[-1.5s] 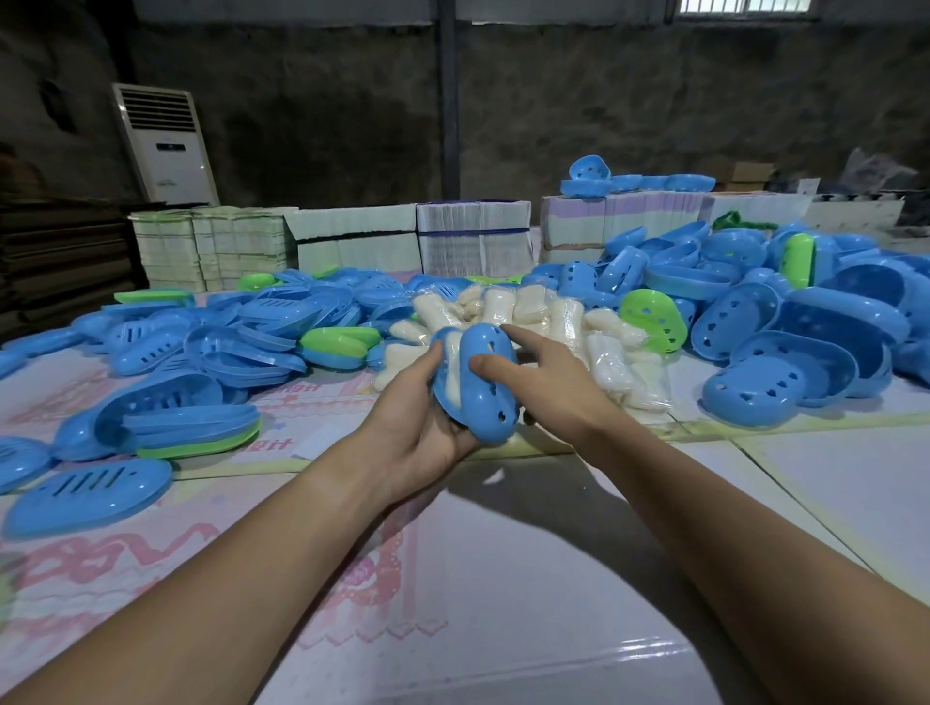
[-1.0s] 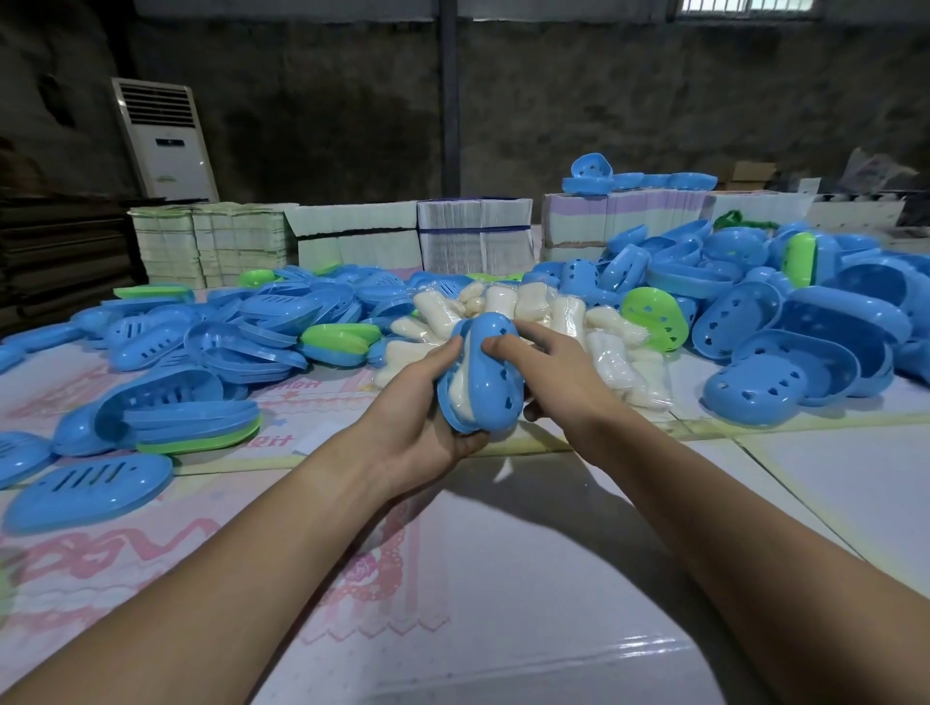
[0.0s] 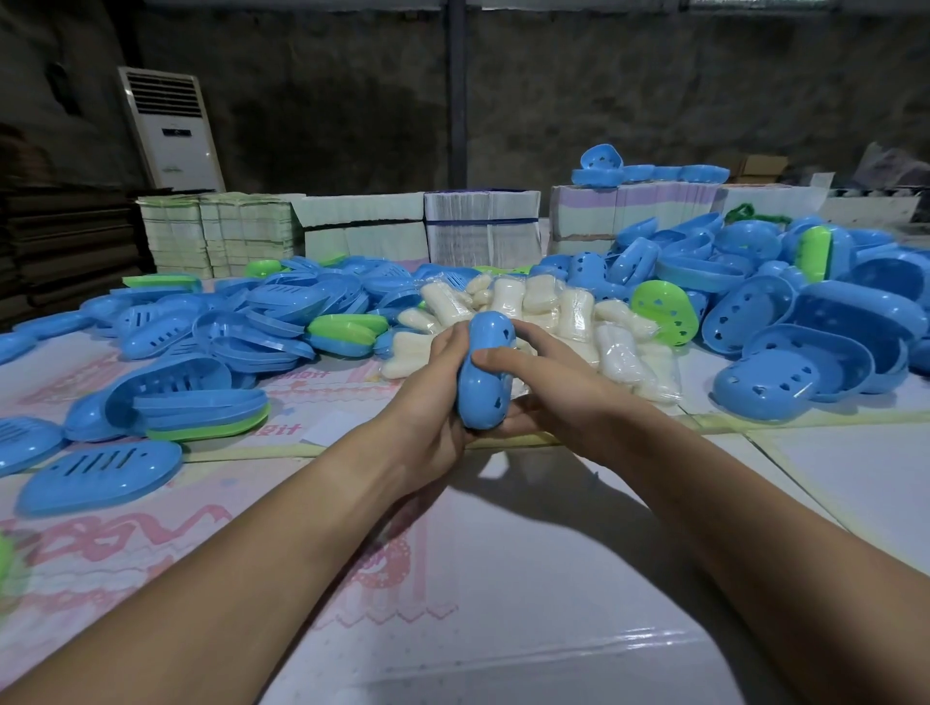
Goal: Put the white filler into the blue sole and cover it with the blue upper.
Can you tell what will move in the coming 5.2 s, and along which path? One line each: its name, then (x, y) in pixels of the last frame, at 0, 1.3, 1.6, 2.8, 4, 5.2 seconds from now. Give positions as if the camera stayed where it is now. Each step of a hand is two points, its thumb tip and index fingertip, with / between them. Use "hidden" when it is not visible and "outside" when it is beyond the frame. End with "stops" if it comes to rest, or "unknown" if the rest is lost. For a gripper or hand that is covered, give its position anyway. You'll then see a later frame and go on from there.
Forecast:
blue perforated upper shell: (487, 371) outside outside outside stops
blue slotted sole: (199, 401) (199, 401) (199, 401) (199, 401) (325, 363) (350, 347)
left hand: (467, 323)/(493, 327) (460, 315)/(506, 342) (445, 326)/(468, 343) (456, 373)/(481, 359) (340, 372)/(325, 348) (315, 269)/(377, 313)
right hand: (471, 360)/(480, 327) outside outside (491, 367)/(472, 355) (462, 394)/(441, 385) (459, 415)/(453, 374)

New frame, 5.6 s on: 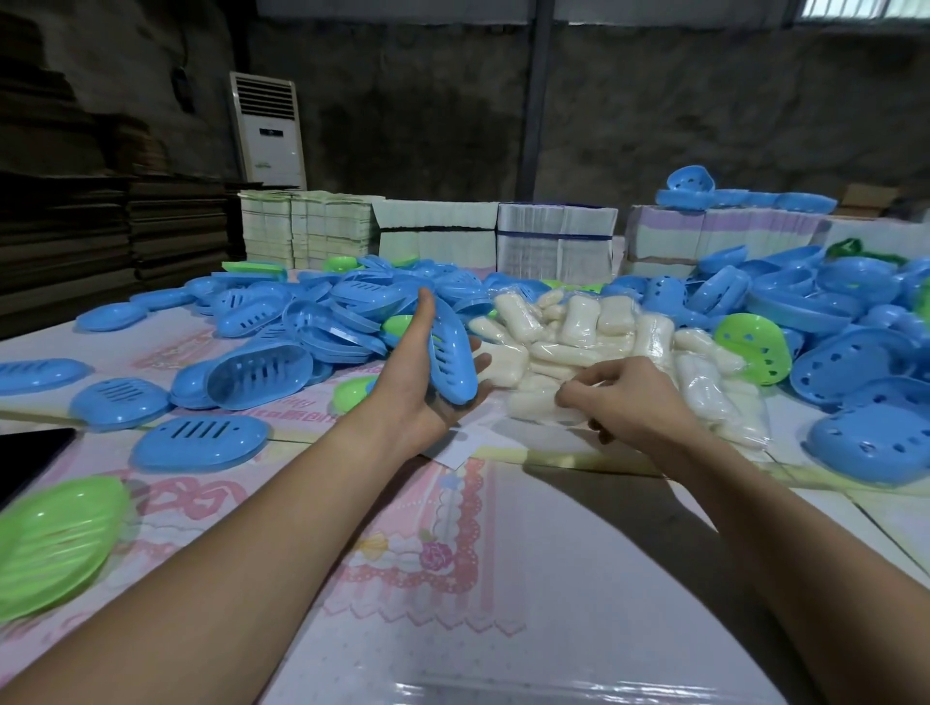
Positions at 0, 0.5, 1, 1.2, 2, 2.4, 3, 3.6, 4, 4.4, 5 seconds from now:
blue slotted sole: (450, 352) (495, 381) (511, 375) (507, 375) (535, 384) (550, 390) (550, 386) (497, 377) (523, 387) (531, 394) hidden
white wrapped filler: (543, 403) (516, 363) (510, 354) (505, 358) (506, 381) (512, 387) (508, 383) (485, 364) (511, 379) hidden hidden
blue perforated upper shell: (872, 442) (872, 442) (872, 442) (872, 442) (872, 442) (907, 458) (737, 347) (548, 382) (555, 381) (555, 385) (566, 380)
left hand: (431, 287)/(478, 324) (480, 307)/(497, 325) (489, 313)/(527, 332) (483, 317)/(537, 344) (538, 387)/(547, 362) (553, 392)/(564, 377) (551, 389)/(568, 384) (532, 346)/(536, 346) (503, 328)/(558, 356) (507, 333)/(560, 356) (538, 337)/(552, 331)
right hand: (561, 396)/(567, 402) (538, 362)/(545, 354) (522, 361)/(527, 350) (521, 361)/(513, 380) (691, 370)/(685, 341) (804, 424)/(791, 410) (704, 345)/(726, 305) (521, 390)/(551, 306) (538, 383)/(569, 306) (543, 380)/(563, 310) (559, 372)/(572, 318)

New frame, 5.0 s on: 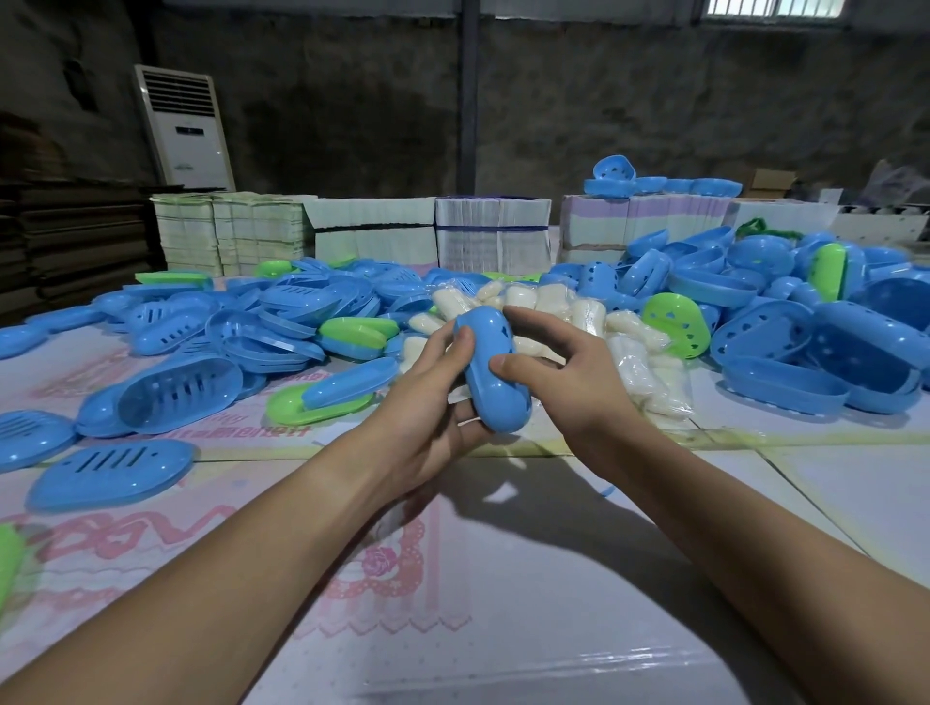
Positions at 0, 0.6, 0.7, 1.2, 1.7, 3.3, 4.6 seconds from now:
blue perforated upper shell: (493, 369) (487, 368) (488, 372) (503, 365) (549, 354) outside hidden
blue slotted sole: (350, 382) (350, 382) (350, 382) (350, 382) (350, 382) (350, 382) (332, 373)
left hand: (470, 329)/(485, 322) (476, 329)/(485, 318) (479, 331)/(486, 318) (485, 334)/(490, 299) (497, 353)/(512, 327) (472, 343)/(485, 346) (330, 387)/(329, 369)
right hand: (492, 362)/(500, 308) (491, 359)/(495, 306) (492, 368)/(494, 307) (483, 378)/(500, 290) (514, 367)/(540, 291) (815, 333)/(809, 315) (483, 392)/(465, 390)

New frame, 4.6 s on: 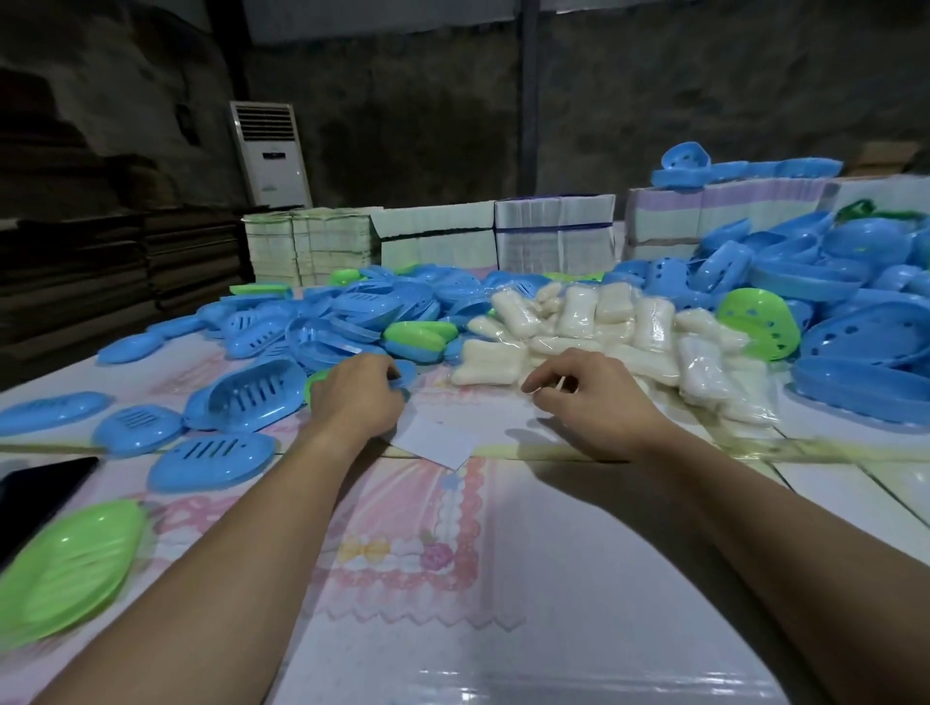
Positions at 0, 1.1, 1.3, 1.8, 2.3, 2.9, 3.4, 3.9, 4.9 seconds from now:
blue slotted sole: (395, 375) (449, 366) (461, 370) (475, 381) (516, 398) (507, 390) (493, 387) (501, 389) (503, 387)
white wrapped filler: (547, 388) (547, 388) (547, 390) (552, 380) (513, 365) (503, 384) (488, 382) (497, 385) (502, 381)
blue perforated upper shell: (863, 392) (863, 392) (863, 392) (863, 392) (863, 392) (863, 392) (884, 386) (689, 288) (560, 389)
left hand: (394, 388)/(392, 371) (449, 297)/(467, 331) (450, 309)/(492, 344) (469, 317)/(506, 354) (487, 330)/(533, 344) (518, 351)/(535, 351) (506, 363)/(515, 356) (518, 365)/(530, 357) (519, 359)/(545, 358)
right hand: (541, 394)/(522, 392) (549, 397)/(550, 362) (545, 402)/(549, 366) (560, 366)/(553, 386) (506, 361)/(509, 336) (525, 373)/(500, 374) (775, 373)/(762, 343) (701, 332)/(680, 275) (526, 360)/(553, 331)

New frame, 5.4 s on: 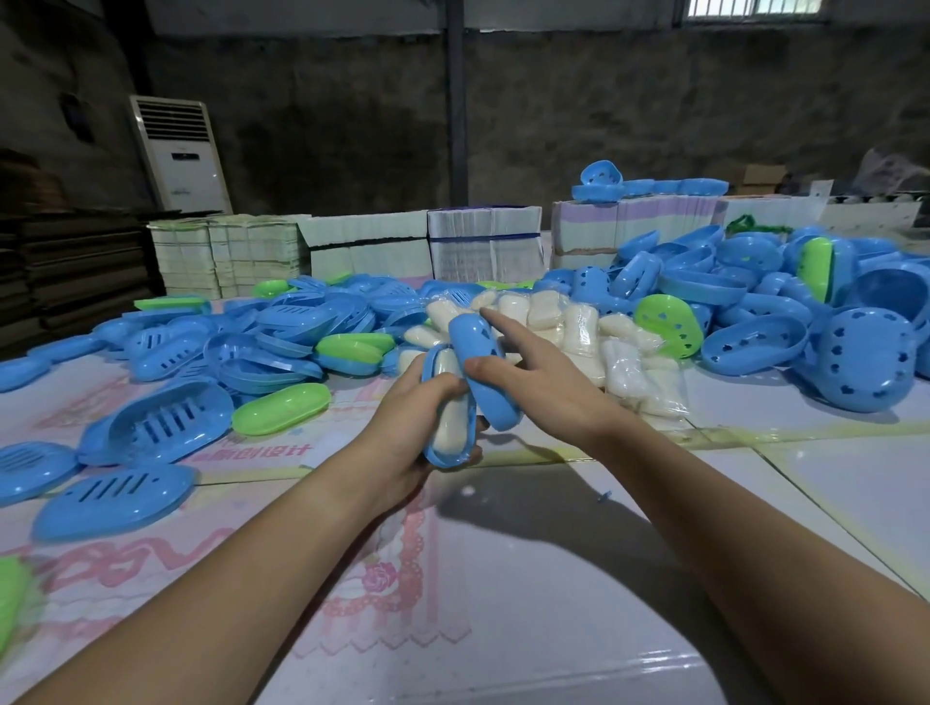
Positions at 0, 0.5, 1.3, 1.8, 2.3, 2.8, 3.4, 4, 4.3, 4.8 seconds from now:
blue slotted sole: (449, 408) (443, 410) (433, 405) (430, 409) (416, 407) (407, 406) (418, 395) (427, 387) stops
white wrapped filler: (450, 406) (447, 410) (436, 408) (435, 415) (418, 404) (411, 403) hidden hidden hidden (430, 390)
blue perforated upper shell: (485, 371) (477, 375) (456, 392) (454, 402) (435, 406) (430, 413) (438, 398) stops
left hand: (467, 387)/(474, 356) (475, 385)/(476, 354) (448, 369)/(454, 360) (449, 374)/(456, 363) (408, 342)/(440, 364) (397, 350)/(430, 365) (404, 335)/(458, 356) (407, 321)/(438, 314) (411, 317)/(439, 324) (413, 326)/(432, 328)
right hand: (472, 359)/(476, 302) (465, 355)/(466, 309) (448, 366)/(454, 327) (443, 371)/(445, 344) (425, 380)/(445, 338) (412, 387)/(443, 336) (427, 370)/(456, 323) (437, 364)/(457, 319) (440, 365)/(456, 328) (439, 361)/(454, 331)

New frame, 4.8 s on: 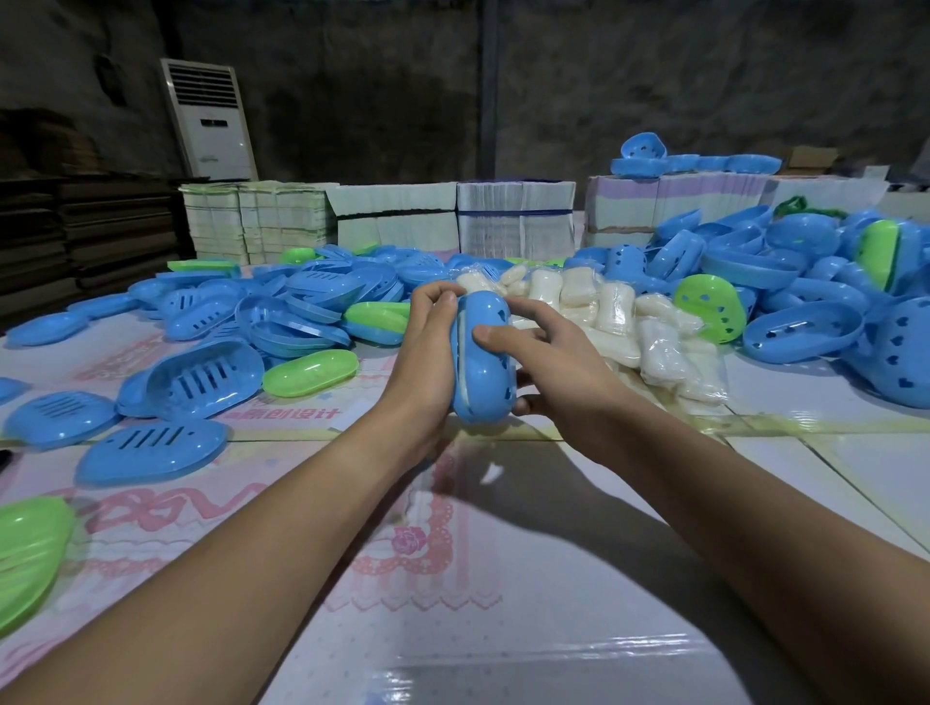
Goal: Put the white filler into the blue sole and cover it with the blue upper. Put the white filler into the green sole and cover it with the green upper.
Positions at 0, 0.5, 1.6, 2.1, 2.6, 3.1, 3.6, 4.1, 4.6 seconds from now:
blue perforated upper shell: (487, 358) (484, 362) (486, 366) (480, 371) (471, 369) (578, 371) outside outside outside
left hand: (449, 293)/(468, 295) (450, 297)/(465, 303) (452, 296)/(491, 302) (451, 296)/(490, 296) (442, 286)/(481, 293) (432, 272)/(479, 279) (449, 280)/(502, 306) unknown
right hand: (475, 330)/(490, 301) (472, 332)/(486, 307) (480, 335)/(481, 314) (471, 345)/(474, 320) (465, 343)/(468, 313) (544, 368)/(563, 299) outside outside (898, 324)/(893, 302)

